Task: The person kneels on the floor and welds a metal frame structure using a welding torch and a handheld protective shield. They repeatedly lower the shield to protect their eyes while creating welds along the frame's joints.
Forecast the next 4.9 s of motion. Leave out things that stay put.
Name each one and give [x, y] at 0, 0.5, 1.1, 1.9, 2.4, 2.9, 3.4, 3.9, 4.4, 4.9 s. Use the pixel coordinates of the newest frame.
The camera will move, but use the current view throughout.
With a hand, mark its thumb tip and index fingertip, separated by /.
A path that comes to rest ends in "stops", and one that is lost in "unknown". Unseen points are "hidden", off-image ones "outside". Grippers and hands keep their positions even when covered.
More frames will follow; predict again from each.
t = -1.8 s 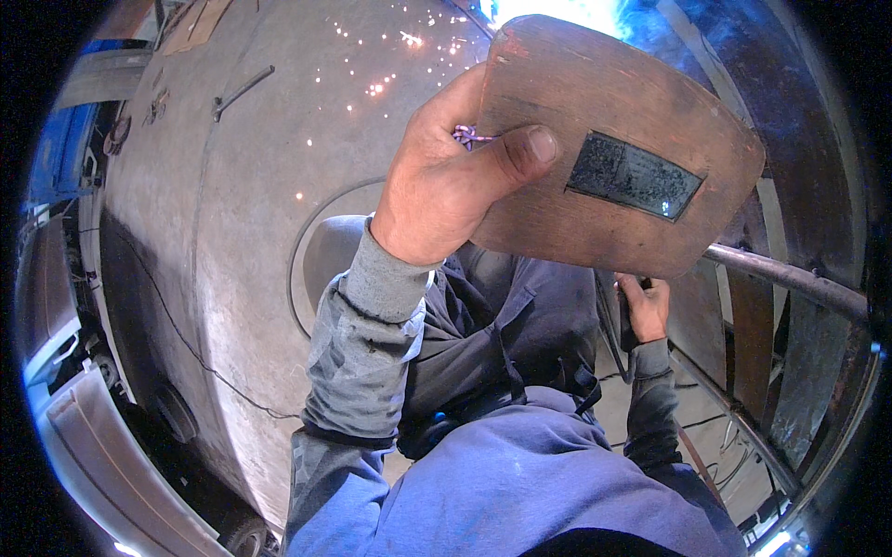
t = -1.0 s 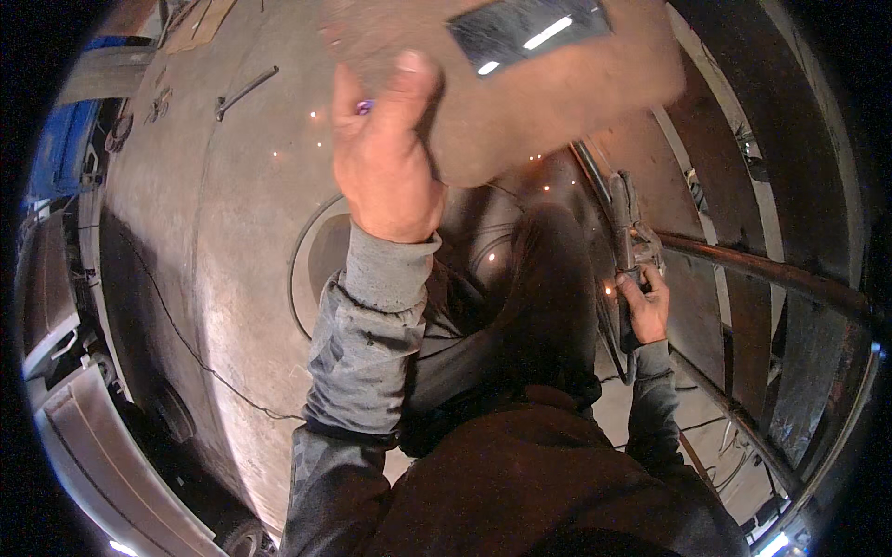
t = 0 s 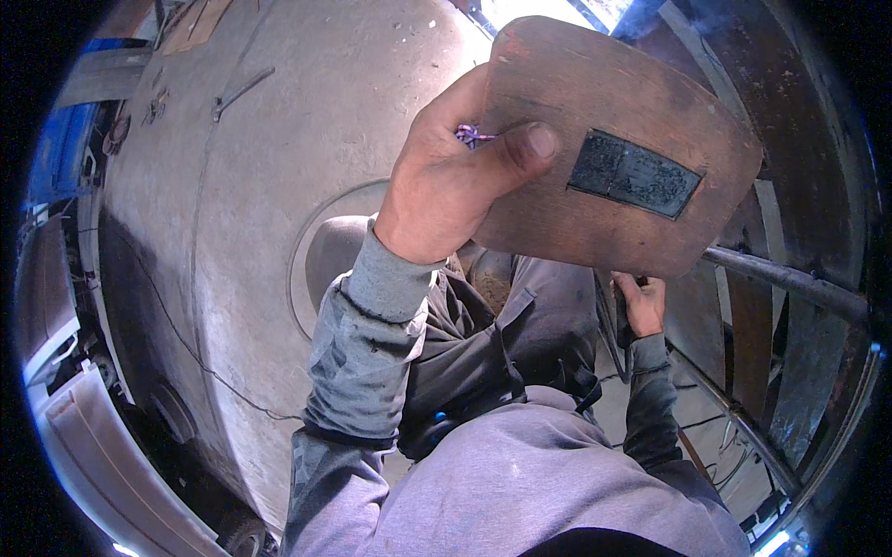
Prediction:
wooden welding shield with dark window: [616, 153] [613, 152] [610, 151] [503, 63] [525, 70] [606, 154] [604, 155] [608, 153] [487, 57] [541, 74]
welding electrode holder with cable: [624, 295] [623, 294] [623, 294] [629, 249] [624, 249] [619, 308] [619, 307] [620, 308] [626, 249] [625, 250]
left hand: [562, 140]/[547, 70] [556, 140]/[545, 68] [561, 141]/[541, 58] [396, 51]/[400, 11] [425, 60]/[419, 18] [556, 148]/[535, 52] [561, 146]/[547, 74] [559, 144]/[545, 74] [384, 46]/[385, 9] [441, 63]/[433, 21]

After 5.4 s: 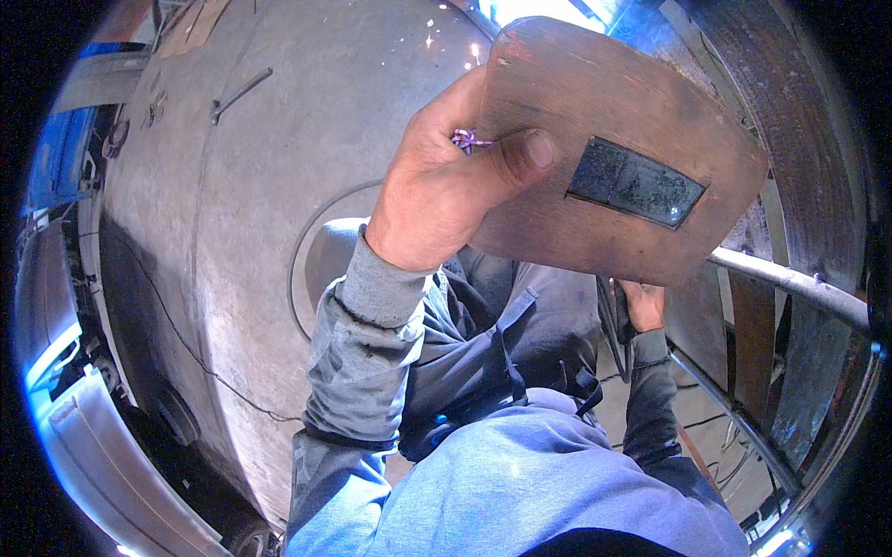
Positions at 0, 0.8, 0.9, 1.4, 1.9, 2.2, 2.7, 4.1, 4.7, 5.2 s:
wooden welding shield with dark window: [616, 157] [610, 154] [611, 153] [458, 54] [575, 100] [590, 136] [622, 149] [435, 31] [612, 148] [617, 157]
welding electrode holder with cable: [623, 304] [620, 298] [620, 297] [625, 245] [624, 249] [616, 281] [647, 229] [624, 241] [621, 289] [614, 294]
left hand: [559, 152]/[546, 63] [557, 146]/[542, 65] [554, 144]/[541, 71] [344, 51]/[355, 17] [482, 88]/[473, 30] [543, 135]/[533, 61] [588, 129]/[582, 91] [327, 63]/[319, 24] [534, 126]/[524, 56] [542, 138]/[534, 76]
right hand: [620, 273]/[619, 269] [619, 267]/[617, 268] [618, 268]/[618, 268] [616, 270]/[619, 260] [615, 267]/[619, 260] [618, 259]/[621, 258] [633, 247]/[638, 235] [616, 265]/[622, 255] [618, 263]/[620, 254] [616, 268]/[611, 259]

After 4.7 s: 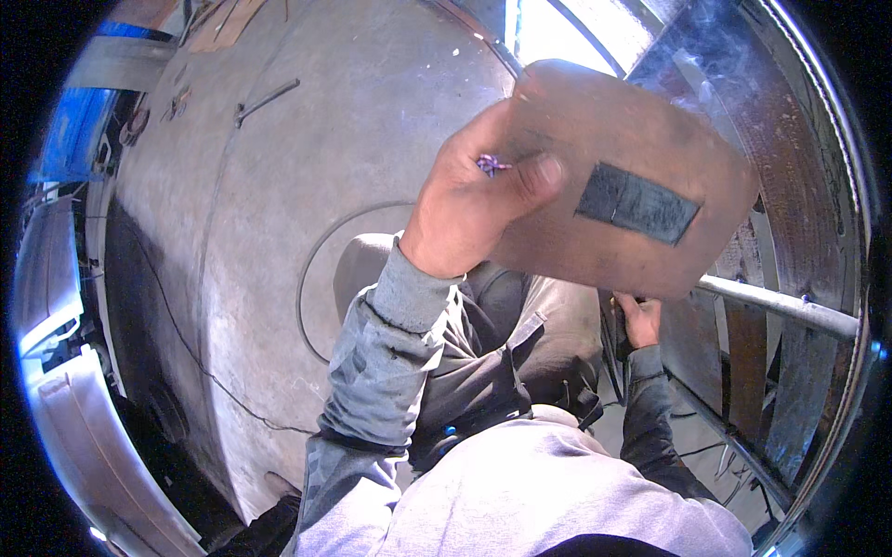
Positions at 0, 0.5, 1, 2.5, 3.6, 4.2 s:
wooden welding shield with dark window: [624, 184] [628, 191] [626, 190] [628, 193] [572, 114] [536, 92]
welding electrode holder with cable: [622, 317] [615, 323] [614, 322] [619, 330] [626, 274] [625, 270]
left hand: [564, 163]/[556, 100] [570, 173]/[561, 118] [573, 174]/[562, 113] [569, 176]/[565, 113] [478, 106]/[463, 58] [438, 90]/[421, 50]

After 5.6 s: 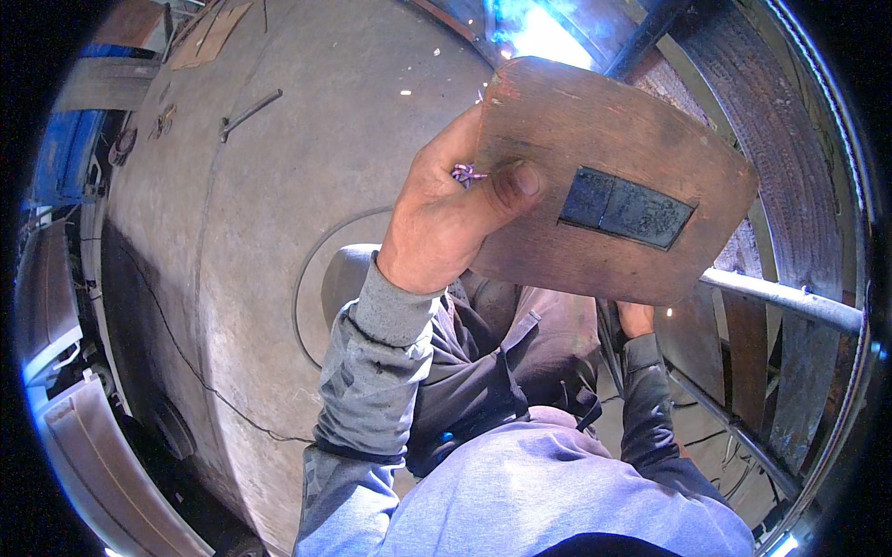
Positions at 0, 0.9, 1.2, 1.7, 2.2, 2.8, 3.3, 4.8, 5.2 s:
wooden welding shield with dark window: [613, 188] [474, 76] [520, 89] [615, 193] [622, 193] [617, 185] [407, 78] [365, 457] [392, 441]
welding electrode holder with cable: [613, 320] [620, 259] [620, 259] hidden hidden [613, 322] [609, 268] [373, 232] [430, 208]
left hand: [548, 179]/[532, 98] [353, 96]/[353, 53] [404, 95]/[396, 51] [550, 181]/[537, 98] [554, 180]/[546, 103] [539, 168]/[528, 92] [222, 172]/[229, 113] [390, 272]/[413, 232] [436, 259]/[448, 227]
right hand: [616, 289]/[614, 289] [610, 282]/[616, 272] [609, 282]/[616, 268] [614, 296]/[620, 281] [617, 295]/[626, 276] [617, 287]/[622, 272] [599, 309]/[605, 283] [580, 345]/[586, 337] [564, 333]/[573, 327]

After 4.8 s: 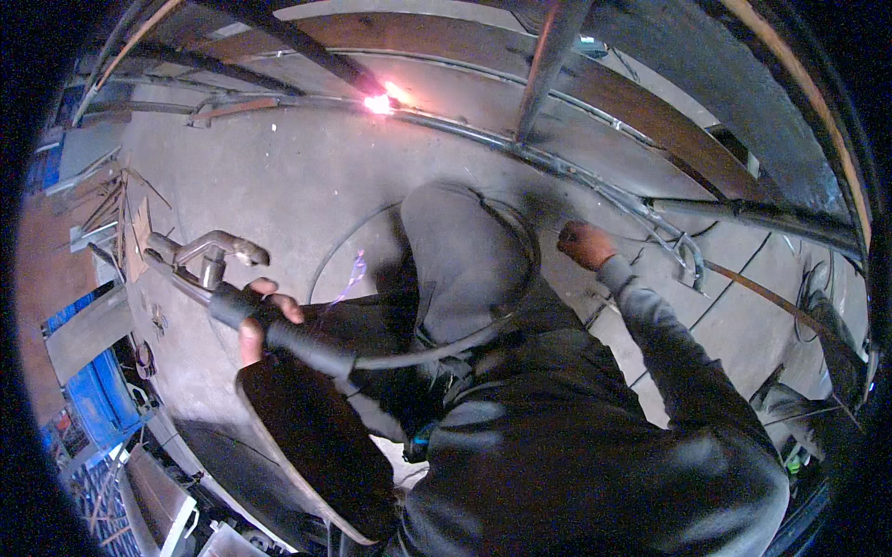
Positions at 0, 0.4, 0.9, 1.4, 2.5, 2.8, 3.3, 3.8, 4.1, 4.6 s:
wooden welding shield with dark window: [318, 446] [310, 423] [352, 392] [342, 405] [402, 376] [401, 370] [421, 367] [406, 373] [395, 377] [391, 372]
welding electrode holder with cable: [230, 299] [237, 266] [286, 248] [278, 256] [281, 237] [279, 232] [293, 224] [289, 236] [283, 239] [283, 230]
small metal chipping hammer: hidden hidden hidden [605, 236] [448, 94] [400, 63] [381, 66] [381, 67] [383, 51] [375, 83]
left hand: [244, 315]/[267, 278] [245, 293]/[274, 260] [295, 247]/[325, 238] [286, 255]/[319, 241] [312, 241]/[335, 239] [305, 232]/[328, 230] [328, 230]/[345, 228] [322, 237]/[343, 239] [312, 241]/[334, 242] [312, 235]/[333, 237]
right hand: [561, 246]/[565, 235] [556, 244]/[562, 232] [600, 292]/[610, 278] [604, 224]/[605, 212] [440, 94]/[453, 89] [387, 62]/[395, 61] [367, 66]/[374, 64] [366, 69]/[376, 68] [361, 57]/[371, 52] [362, 86]/[371, 81]

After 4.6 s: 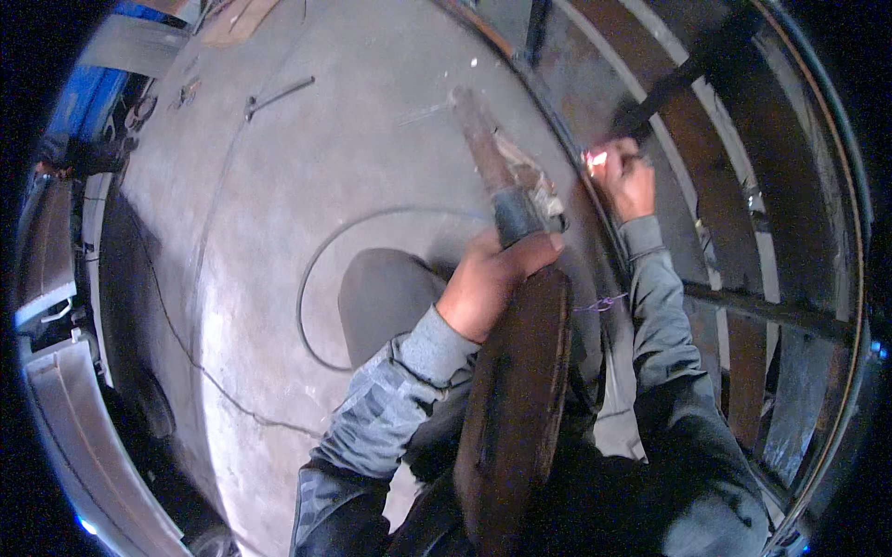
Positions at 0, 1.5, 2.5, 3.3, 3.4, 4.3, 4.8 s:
wooden welding shield with dark window: [514, 407] [510, 407] [509, 403] [495, 401] [500, 401] [542, 400] [552, 404]
welding electrode holder with cable: [510, 195] [505, 197] [521, 189] [509, 200] [520, 198] [525, 200] [532, 197]
small metal chipping hammer: [616, 150] [629, 154] [641, 170] [632, 174] [643, 177] [630, 177] [632, 174]
left hand: [547, 237]/[549, 252] [544, 236]/[546, 254] [553, 230]/[558, 254] [546, 229]/[546, 251] [548, 226]/[550, 248] [569, 240]/[568, 247] [584, 244]/[582, 254]
right hand: [609, 143]/[611, 143] [622, 144]/[617, 147] [628, 164]/[627, 162] [626, 164]/[624, 159] [625, 167]/[623, 162] [626, 171]/[621, 167] [632, 175]/[631, 168]

